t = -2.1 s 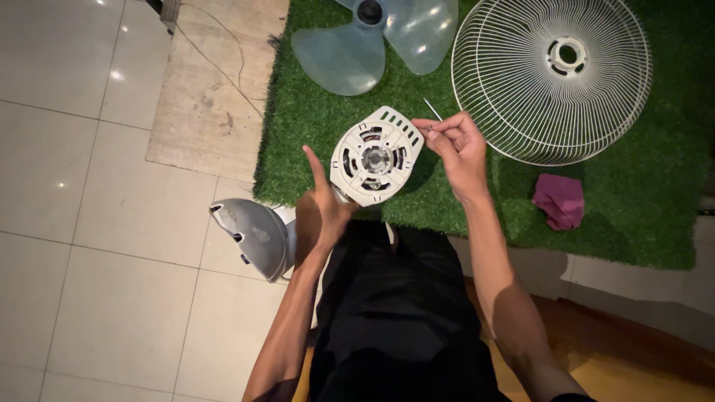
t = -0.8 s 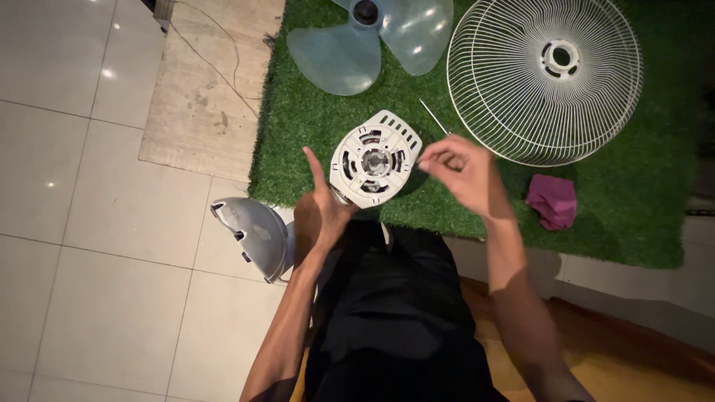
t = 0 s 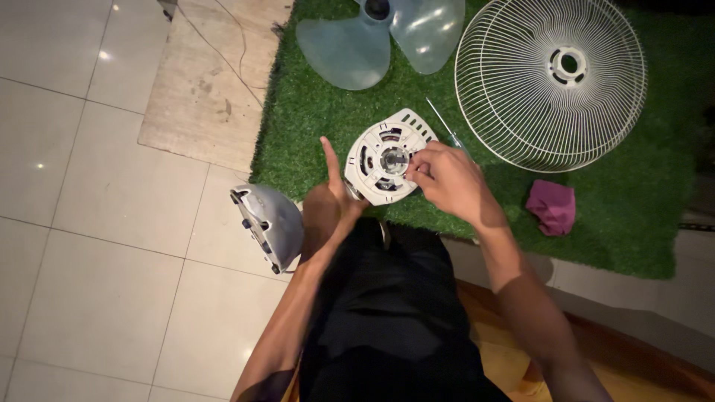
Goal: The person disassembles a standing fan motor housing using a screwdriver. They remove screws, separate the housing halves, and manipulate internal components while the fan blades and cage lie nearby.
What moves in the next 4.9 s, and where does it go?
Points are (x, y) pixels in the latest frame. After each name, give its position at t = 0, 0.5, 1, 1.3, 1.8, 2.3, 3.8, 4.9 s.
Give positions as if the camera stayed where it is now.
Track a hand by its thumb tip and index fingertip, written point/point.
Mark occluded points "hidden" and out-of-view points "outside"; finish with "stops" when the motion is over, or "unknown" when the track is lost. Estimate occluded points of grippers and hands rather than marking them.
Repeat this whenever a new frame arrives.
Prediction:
white fan body with motor housing and base: (390, 161) (387, 159) (389, 158) (387, 154) (384, 145) (382, 149) (388, 151) (383, 153)
green-handled screwdriver: (451, 134) (451, 134) (451, 134) (451, 134) (455, 134) (465, 131) (438, 166) (433, 163)
left hand: (377, 189)/(321, 142) (373, 189)/(316, 141) (367, 198)/(317, 148) (373, 190)/(318, 145) (364, 191)/(314, 141) (366, 192)/(316, 145) (369, 196)/(324, 142) (365, 193)/(347, 182)
right hand: (414, 175)/(413, 175) (407, 172)/(408, 168) (408, 173)/(413, 164) (408, 170)/(413, 166) (459, 162)/(471, 137) (477, 153)/(484, 142) (408, 166)/(407, 161) (406, 164)/(403, 160)

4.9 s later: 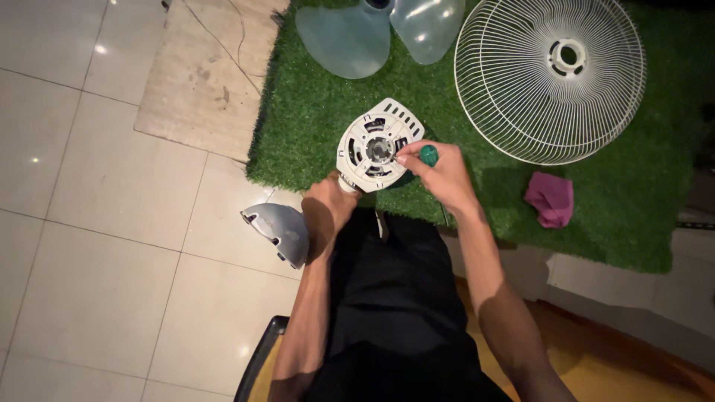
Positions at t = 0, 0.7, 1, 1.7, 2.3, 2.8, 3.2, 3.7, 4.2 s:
white fan body with motor housing and base: (379, 150) (377, 142) (383, 138) (386, 133) (386, 133) (385, 132) (382, 128) (375, 122) (365, 117)
green-handled screwdriver: (429, 159) (436, 156) (440, 153) (441, 152) (431, 153) (439, 146) (433, 138) (459, 145) (465, 115)
left hand: (361, 189)/(343, 178) (358, 185)/(340, 177) (358, 179)/(343, 174) (359, 177)/(343, 170) (358, 178)/(343, 170) (360, 178)/(342, 171) (360, 179)/(345, 168) (363, 178)/(346, 170) (357, 175)/(344, 166)
right hand: (402, 160)/(399, 157) (403, 154)/(403, 148) (408, 149)/(406, 144) (410, 147)/(408, 142) (407, 148)/(411, 142) (409, 146)/(420, 143) (404, 142)/(414, 138) (448, 135)/(445, 113) (487, 96)/(506, 79)

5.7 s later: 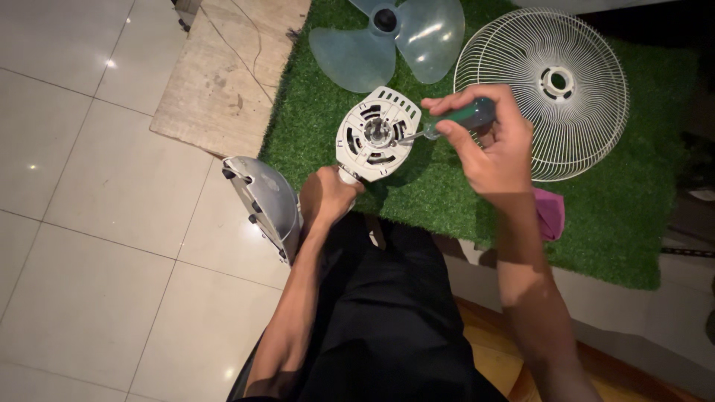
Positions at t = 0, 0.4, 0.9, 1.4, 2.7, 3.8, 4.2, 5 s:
white fan body with motor housing and base: (377, 136) (379, 137) (382, 132) (386, 126) stops
left hand: (362, 186)/(353, 178) (367, 187)/(359, 176) (361, 179)/(345, 170) (362, 175)/(349, 163) (364, 172)/(348, 159) (367, 176)/(351, 168) (369, 180)/(359, 173) (369, 178)/(359, 171)
right hand: (440, 119)/(456, 100) (431, 122)/(445, 105) (440, 128)/(442, 95) (457, 139)/(470, 91) (462, 152)/(481, 124) (465, 138)/(493, 104) (461, 117)/(492, 94) (470, 123)/(501, 98)

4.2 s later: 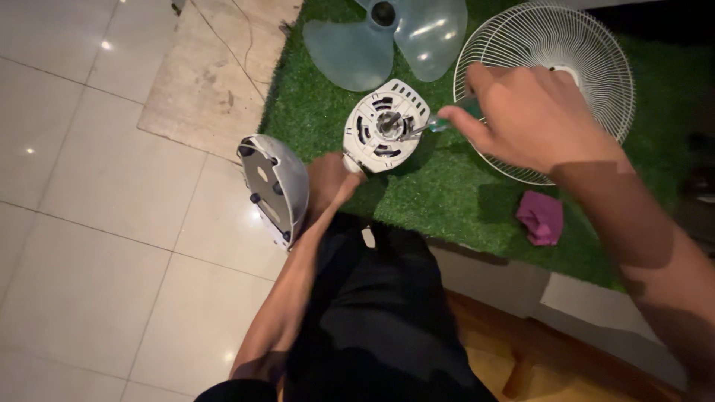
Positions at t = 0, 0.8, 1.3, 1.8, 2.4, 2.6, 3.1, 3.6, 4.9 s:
green-handled screwdriver: (438, 124) (443, 122) (441, 122) (447, 119) (438, 126) (443, 131) (450, 132) (452, 135) (447, 132)
right hand: (456, 116)/(488, 92) (466, 121)/(497, 97) (459, 132)/(492, 89) (457, 124)/(478, 67) (448, 139)/(460, 108) (460, 130)/(495, 113) (462, 129)/(498, 98) (473, 141)/(493, 99) (461, 143)/(493, 97)

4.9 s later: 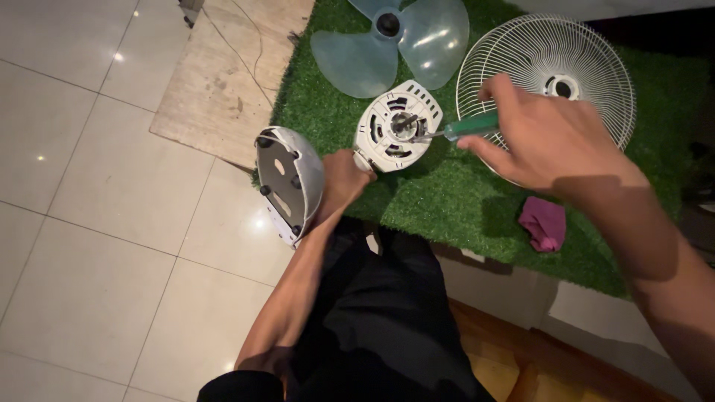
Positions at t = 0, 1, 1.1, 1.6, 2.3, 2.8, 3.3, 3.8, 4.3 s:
green-handled screwdriver: (452, 132) (448, 130) (450, 127) (451, 134) (452, 136) (456, 142) (452, 142) (449, 152) (450, 157)
right hand: (467, 142)/(497, 98) (465, 137)/(497, 111) (473, 133)/(514, 117) (473, 142)/(506, 123) (468, 149)/(481, 115) (479, 154)/(487, 115) (471, 159)/(497, 130) (458, 160)/(494, 156) (467, 178)/(485, 163)

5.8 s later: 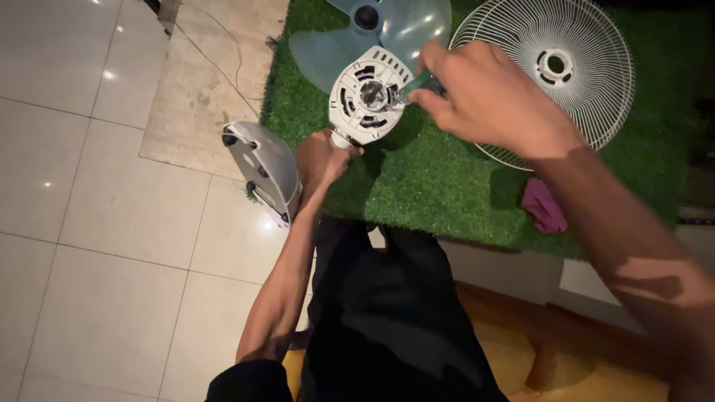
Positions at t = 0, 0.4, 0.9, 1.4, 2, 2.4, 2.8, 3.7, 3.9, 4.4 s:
white fan body with motor housing and base: (370, 98) (367, 102) (367, 108) (361, 109) (363, 99) (362, 95) stops
green-handled screwdriver: (409, 92) (412, 92) (399, 95) (389, 94) (391, 80) (382, 70) (390, 71) (374, 77) (371, 77) (377, 69)
left hand: (361, 153)/(342, 144) (362, 157)/(345, 152) (363, 161)/(342, 146) (381, 132)/(352, 75) (381, 123)/(363, 77) (382, 122)/(361, 76) (382, 117)/(361, 72) (382, 117)/(360, 64) stops
right hand: (419, 96)/(435, 75) (420, 102)/(426, 57) (413, 102)/(405, 76) (397, 102)/(393, 74) (407, 86)/(404, 63) (390, 79)/(389, 54) (387, 78)/(407, 58) (394, 79)/(392, 53) (392, 73)/(399, 69) (388, 77)/(395, 62)

